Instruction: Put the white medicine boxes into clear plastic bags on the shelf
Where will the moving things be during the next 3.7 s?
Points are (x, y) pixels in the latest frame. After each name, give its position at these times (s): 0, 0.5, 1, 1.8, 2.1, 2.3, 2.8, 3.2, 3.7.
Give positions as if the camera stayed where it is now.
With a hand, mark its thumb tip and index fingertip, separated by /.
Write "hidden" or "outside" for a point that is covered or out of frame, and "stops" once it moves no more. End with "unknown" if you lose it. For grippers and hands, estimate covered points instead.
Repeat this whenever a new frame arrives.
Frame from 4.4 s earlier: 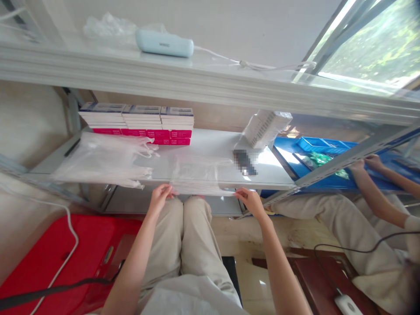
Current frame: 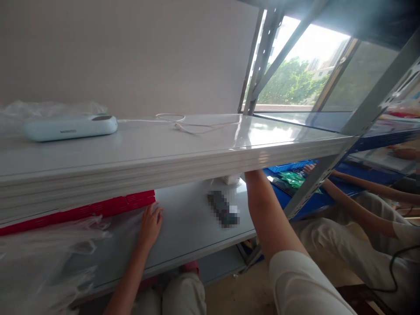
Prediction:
clear plastic bag: hidden hidden (162, 235) (160, 246) (162, 252) (166, 253) (167, 243) (166, 249) (168, 253)
stack of white medicine boxes: hidden hidden (162, 232) (159, 243) (161, 240) (164, 238) (166, 233) (167, 234) (158, 234)
left hand: (159, 214)/(163, 211) (159, 215)/(164, 209) (158, 234)/(159, 231) (157, 249)/(160, 235) (147, 265)/(149, 250) (136, 271)/(144, 253) (138, 231)/(146, 222) (135, 260)/(141, 247) (146, 249)/(144, 234)

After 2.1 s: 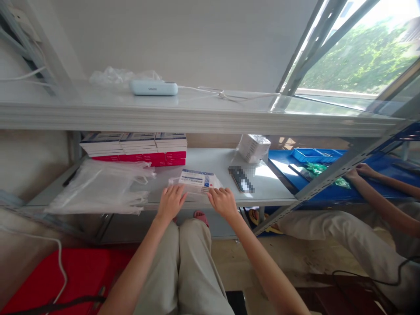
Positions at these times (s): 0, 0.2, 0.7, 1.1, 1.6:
left hand: (185, 194)/(186, 187) (177, 197)/(182, 189) (176, 176)/(181, 172) (174, 192)/(178, 186) (186, 184)/(185, 175)
right hand: (208, 193)/(210, 194) (218, 191)/(219, 186) (214, 179)/(213, 179) (218, 196)/(216, 190) (196, 191)/(193, 167)

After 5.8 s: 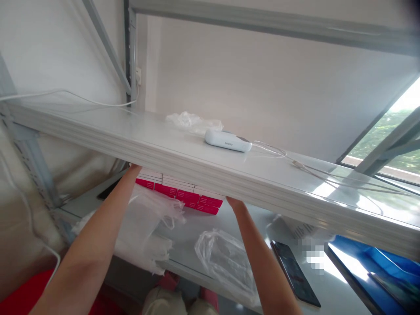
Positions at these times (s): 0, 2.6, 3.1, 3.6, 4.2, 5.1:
clear plastic bag: (226, 262) (226, 262) (230, 258) (215, 243) (250, 274) (237, 274)

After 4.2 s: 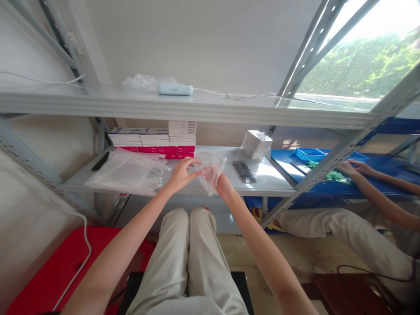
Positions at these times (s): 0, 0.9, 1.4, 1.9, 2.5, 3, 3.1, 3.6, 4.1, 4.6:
clear plastic bag: (210, 171) (205, 178) (198, 174) (196, 167) (202, 162) (200, 163) (201, 162) (205, 160) stops
left hand: (203, 172)/(201, 165) (205, 169)/(206, 156) (197, 155)/(193, 156) (180, 149)/(175, 151) (180, 146)/(179, 149) (185, 153)/(183, 154) (192, 159)/(190, 163) (202, 163)/(198, 166) (204, 166)/(199, 168) (195, 167)/(193, 169)
right hand: (211, 167)/(209, 167) (212, 160)/(211, 156) (215, 155)/(211, 152) unknown

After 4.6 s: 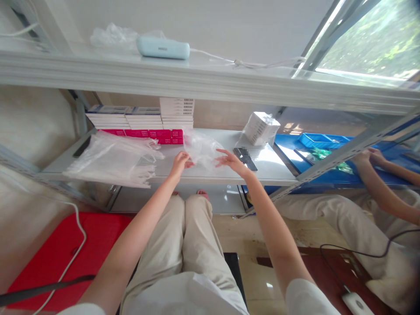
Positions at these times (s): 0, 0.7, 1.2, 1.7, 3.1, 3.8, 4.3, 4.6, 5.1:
clear plastic bag: (203, 149) (200, 161) (200, 164) (202, 168) (193, 178) (199, 184) (165, 161) (115, 159) (113, 163)
left hand: (192, 156)/(189, 158) (190, 173)/(186, 172) (178, 176)/(174, 174) (179, 185)/(175, 183) (173, 190)/(177, 190) (175, 193)/(178, 196) (130, 180)/(120, 180) (79, 176)/(63, 184) (111, 170)/(97, 182)
right hand: (220, 160)/(217, 149) (219, 174)/(216, 160) (232, 172)/(228, 170) (237, 177)/(235, 176) (177, 155)/(178, 155) (203, 163)/(204, 164) (169, 127)/(170, 129) (124, 130)/(123, 131) (118, 138)/(120, 140)

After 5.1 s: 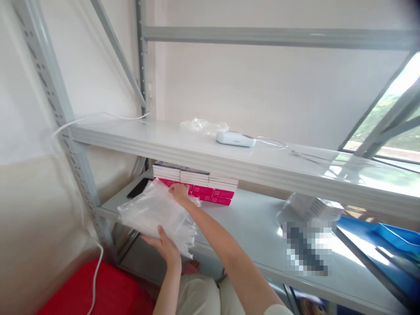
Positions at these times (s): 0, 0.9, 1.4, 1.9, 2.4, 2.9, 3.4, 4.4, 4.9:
clear plastic bag: (312, 212) (312, 212) (291, 218) (270, 224) (248, 230) (250, 233) (245, 229) (248, 243) (245, 236)
stack of white medicine boxes: (314, 210) (314, 210) (296, 216) (276, 223) (254, 230) (261, 240) (260, 237) (259, 238) (251, 230)
left hand: (161, 225)/(142, 234) (245, 236)/(236, 217) (253, 218)/(255, 218) (255, 220)/(258, 219) (253, 230)/(251, 227) (250, 228)/(245, 221) (232, 217)/(228, 214) (235, 230)/(235, 224) (238, 206)/(242, 213)
right hand: (170, 189)/(170, 191) (288, 217)/(285, 205) unknown

